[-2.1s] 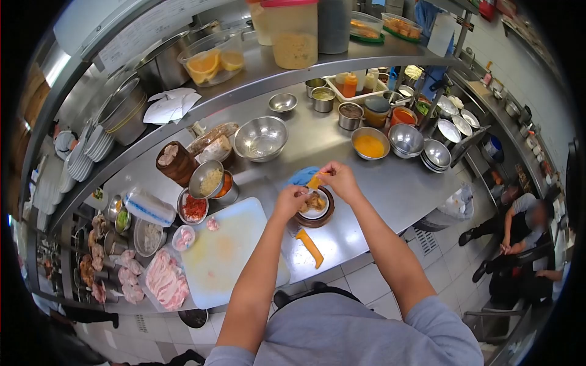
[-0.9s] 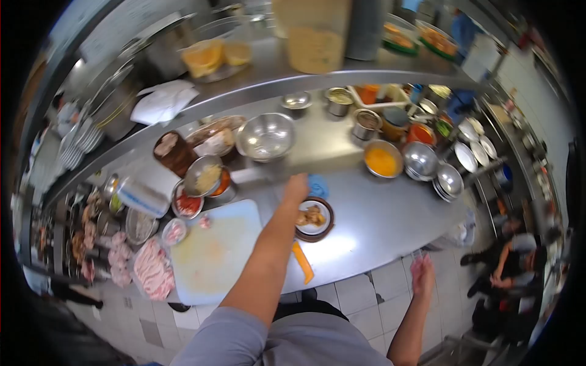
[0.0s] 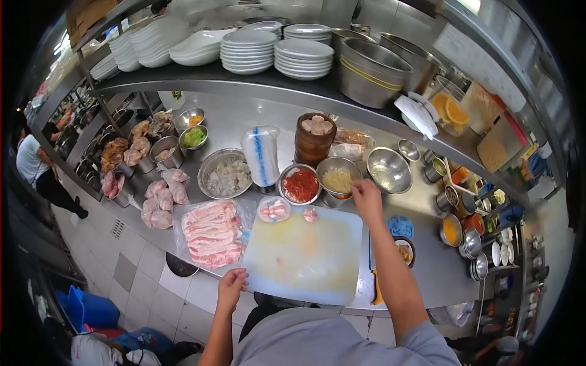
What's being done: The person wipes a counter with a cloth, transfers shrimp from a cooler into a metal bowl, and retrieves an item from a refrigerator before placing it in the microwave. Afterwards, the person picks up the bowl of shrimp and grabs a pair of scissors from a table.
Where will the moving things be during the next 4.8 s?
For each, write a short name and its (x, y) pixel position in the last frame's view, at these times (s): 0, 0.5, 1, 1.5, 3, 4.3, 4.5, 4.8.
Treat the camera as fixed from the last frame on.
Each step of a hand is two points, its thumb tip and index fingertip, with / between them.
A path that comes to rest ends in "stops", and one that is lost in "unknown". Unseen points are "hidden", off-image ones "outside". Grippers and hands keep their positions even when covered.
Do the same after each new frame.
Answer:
pinch of shredded ginger: hidden (342, 177) (406, 241) (406, 244) hidden hidden hidden hidden
pinch of red chili: hidden hidden hidden hidden (316, 184) (398, 249) hidden hidden
left hand: (246, 272)/(246, 269) (218, 255)/(221, 253) (227, 249)/(231, 248) (242, 245)/(245, 244) (209, 249)/(212, 246) (228, 249)/(231, 247) (214, 262)/(218, 259) (200, 308)/(201, 304)
right hand: (352, 186)/(355, 179) (343, 178)/(344, 175) (407, 238)/(408, 238) (409, 237)/(410, 238) (314, 179)/(315, 181) (405, 243)/(406, 240) (336, 251)/(336, 248) (236, 300)/(225, 296)

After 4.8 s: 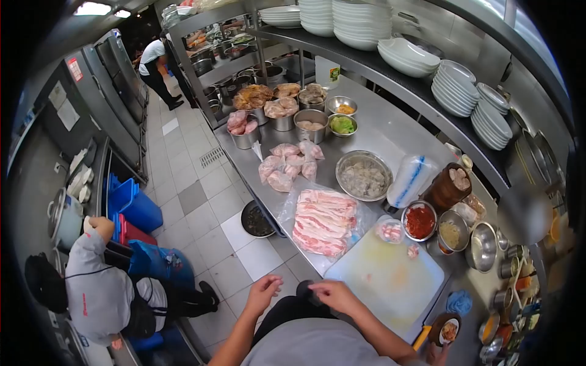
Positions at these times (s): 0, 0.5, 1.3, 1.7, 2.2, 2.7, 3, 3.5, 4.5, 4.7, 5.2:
small steel bowl: (502, 238) (502, 238) (502, 238) (502, 248) (500, 262) (497, 278) (462, 332) (460, 317) (416, 310) (304, 319) (193, 291)
blue cloth: (459, 302) (459, 302) (459, 302) (459, 302) (459, 302) (459, 302) (459, 302) (454, 316) (451, 346) (451, 355) hidden
left hand: (278, 280)/(280, 277) (240, 304)/(240, 301) (276, 292)/(277, 289) unknown
right hand: (320, 292)/(314, 283) (307, 285)/(306, 278) (482, 304)/(486, 300) unknown

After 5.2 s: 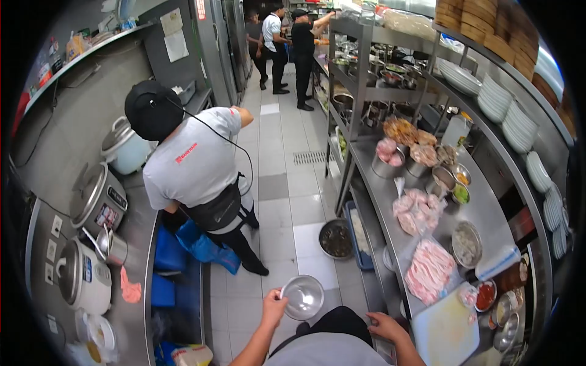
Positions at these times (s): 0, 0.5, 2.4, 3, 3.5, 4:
small steel bowl: (302, 296) (303, 197) (303, 100) (265, 68) (260, 59) (257, 53)
left hand: (287, 296)/(284, 296) (287, 206)/(282, 207) (248, 116)/(248, 120) (243, 86)/(243, 88) unknown
right hand: (371, 325)/(367, 311) (329, 214)/(328, 213) (308, 99)/(310, 101) (269, 71)/(269, 71) unknown

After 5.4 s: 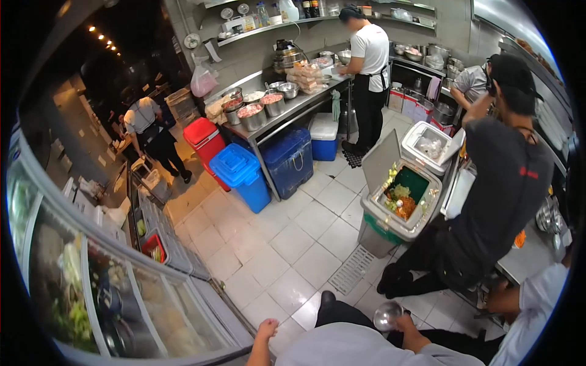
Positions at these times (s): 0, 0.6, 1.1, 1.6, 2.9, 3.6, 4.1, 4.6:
small steel bowl: (388, 317) (297, 195) (306, 141) (295, 154) (288, 140) stops
white cooler lid: (324, 125) (324, 125) (324, 125) (324, 125) (320, 132) (324, 126) (324, 120) (317, 113)
left hand: (278, 320)/(277, 319) (271, 216)/(270, 216) (297, 144)/(299, 144) (289, 156)/(287, 157) (279, 138)/(277, 139) stops
right hand: (390, 317)/(395, 319) (308, 189)/(308, 189) (316, 133)/(317, 137) (348, 127)/(350, 129) (308, 126)/(309, 122) (313, 122)/(312, 118) (316, 116)/(315, 113) (315, 104)/(315, 102)

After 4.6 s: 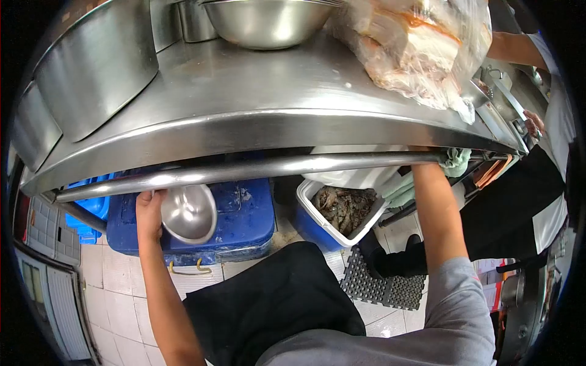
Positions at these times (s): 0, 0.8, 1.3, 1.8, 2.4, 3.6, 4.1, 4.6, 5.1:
small steel bowl: (189, 211) (253, 291) (236, 280) (216, 271) (201, 270) (197, 264) (193, 255) (270, 298) (292, 283)
white cooler lid: (359, 172) (226, 217) (243, 217) (247, 191) (237, 186) (251, 178) (252, 178) (247, 183) (247, 183)
raw shrimp: hidden hidden hidden hidden hidden hidden hidden (342, 235) (289, 284)
left hand: (161, 188)/(164, 181) (224, 275)/(223, 264) (213, 276)/(214, 264) (194, 250)/(194, 246) (186, 244)/(184, 242) (184, 235)/(181, 236) (173, 234)/(174, 228) (251, 291)/(253, 284) (274, 289)/(271, 276)
right hand: (377, 134)/(381, 126) (164, 202)/(168, 186) (182, 219)/(181, 200) (283, 187)/(288, 168) (334, 247)/(336, 240) (341, 244)/(342, 241) (331, 253)/(332, 248) (349, 238)/(349, 231) (336, 241)/(333, 233)

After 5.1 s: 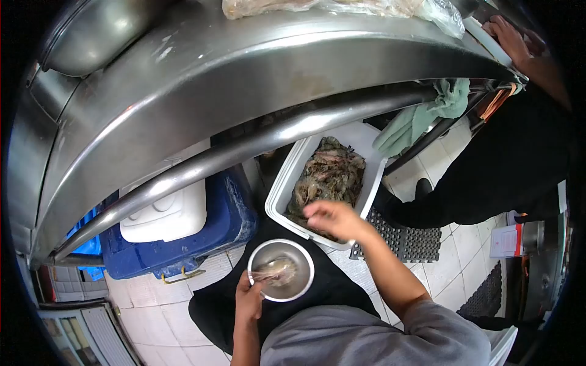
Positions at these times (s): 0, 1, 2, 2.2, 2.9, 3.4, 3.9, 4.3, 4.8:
small steel bowl: (280, 270) (235, 306) (272, 275) (248, 292) (238, 298) (240, 295) (244, 293) (248, 288) (249, 287)
raw shrimp: (277, 272) (232, 305) (267, 268) (242, 285) (233, 292) (236, 288) (240, 286) (243, 281) (245, 280)
raw shrimp: hidden (322, 160) (276, 285) (256, 297) (246, 302) (247, 300) (251, 299) (255, 295) (256, 293)
raw shrimp: hidden hidden hidden hidden hidden hidden (314, 203) (329, 186) (320, 173)
left hand: (262, 280)/(257, 266) (229, 317)/(218, 304) (257, 285)/(253, 271) (238, 303)/(230, 290) (228, 309)/(220, 297) (231, 306)/(222, 293) (234, 305)/(226, 289) (236, 300)/(228, 283) (238, 299)/(229, 282)
right hand: (313, 221)/(309, 210) (322, 161)/(320, 152) (343, 160)/(338, 153) (346, 159)/(343, 154) (343, 157)/(343, 156) (317, 201)/(311, 201) (321, 205)/(316, 199) (339, 189)/(331, 177) (331, 208)/(327, 206)

